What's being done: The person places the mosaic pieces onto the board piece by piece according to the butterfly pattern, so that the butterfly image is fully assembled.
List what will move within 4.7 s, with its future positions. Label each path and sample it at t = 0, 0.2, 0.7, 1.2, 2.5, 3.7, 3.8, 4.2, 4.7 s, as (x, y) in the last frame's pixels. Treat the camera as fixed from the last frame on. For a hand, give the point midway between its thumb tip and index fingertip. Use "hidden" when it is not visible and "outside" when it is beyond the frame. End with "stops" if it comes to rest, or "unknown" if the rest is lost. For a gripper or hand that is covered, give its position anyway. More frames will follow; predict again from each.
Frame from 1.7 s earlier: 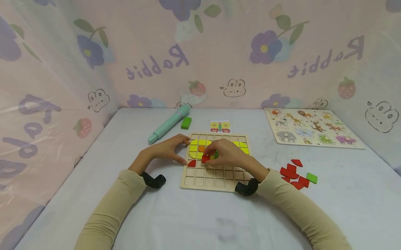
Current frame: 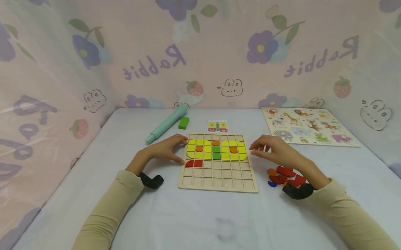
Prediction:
red quarter-circle tile: (293, 161) (293, 161) (293, 161) (296, 157) (233, 153) (264, 151) stops
red square tile: (288, 167) (288, 167) (288, 167) (288, 167) (288, 167) (288, 167) (288, 167) (289, 167) (287, 158)
right hand: (254, 153) (274, 153) (294, 161) (295, 161) (234, 156) (267, 154) (269, 154) (292, 168) (288, 162)

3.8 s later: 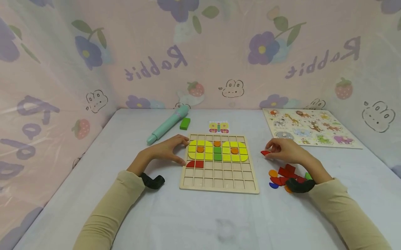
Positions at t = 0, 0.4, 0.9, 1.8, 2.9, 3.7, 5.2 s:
red square tile: (290, 169) (290, 168) (288, 160) (219, 153) (209, 165) stops
green square tile: (308, 176) (308, 176) (308, 176) (308, 176) (308, 176) (308, 176) (223, 161)
right hand: (270, 155) (293, 169) (290, 163) (219, 157) (221, 160) (314, 181) (222, 165)

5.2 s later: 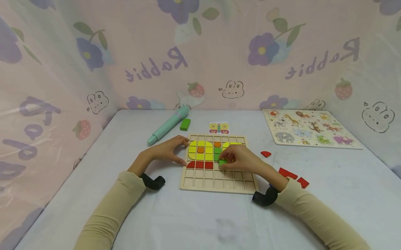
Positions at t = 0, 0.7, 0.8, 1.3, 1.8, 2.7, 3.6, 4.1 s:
red square tile: (283, 172) (283, 172) (283, 172) (283, 172) (283, 172) (271, 159) (227, 165) (227, 166)
right hand: (222, 165) (217, 167) (217, 167) (242, 156) (285, 172) (272, 163) (228, 167) (257, 159)

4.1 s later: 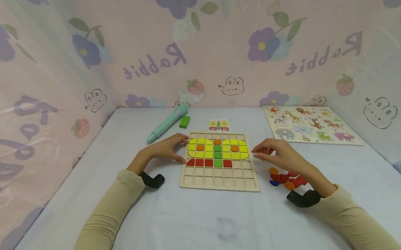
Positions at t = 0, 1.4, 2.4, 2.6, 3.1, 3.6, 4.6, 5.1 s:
red square tile: (302, 180) (304, 179) (239, 163) stops
right hand: (257, 156) (308, 180) (240, 165) (238, 165) (238, 166) (243, 165) (295, 183) (295, 182)

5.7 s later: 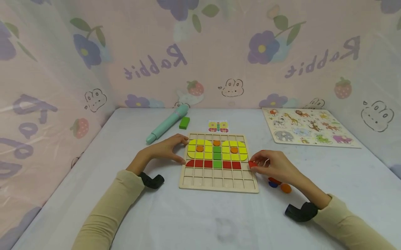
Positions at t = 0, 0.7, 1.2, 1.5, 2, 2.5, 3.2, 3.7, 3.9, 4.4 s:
red quarter-circle tile: (291, 171) (291, 171) (291, 171) (291, 171) (291, 171) (291, 171) (290, 169) (276, 166) (261, 171) (249, 175)
right hand: (255, 167) (248, 168) (249, 168) (250, 169) (275, 155) (290, 167) (294, 173) (277, 169) (263, 173) (249, 178)

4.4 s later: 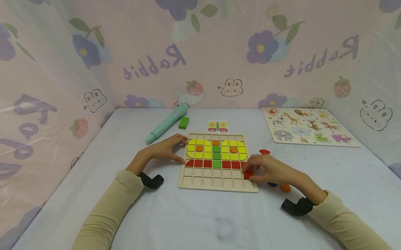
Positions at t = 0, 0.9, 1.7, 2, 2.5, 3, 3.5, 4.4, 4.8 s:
orange round tile: hidden hidden (270, 171) (270, 169) (256, 163) (238, 171) stops
right hand: (249, 177) (250, 173) (271, 169) (271, 171) (257, 165) (238, 174) (237, 175) (267, 152) (266, 156)

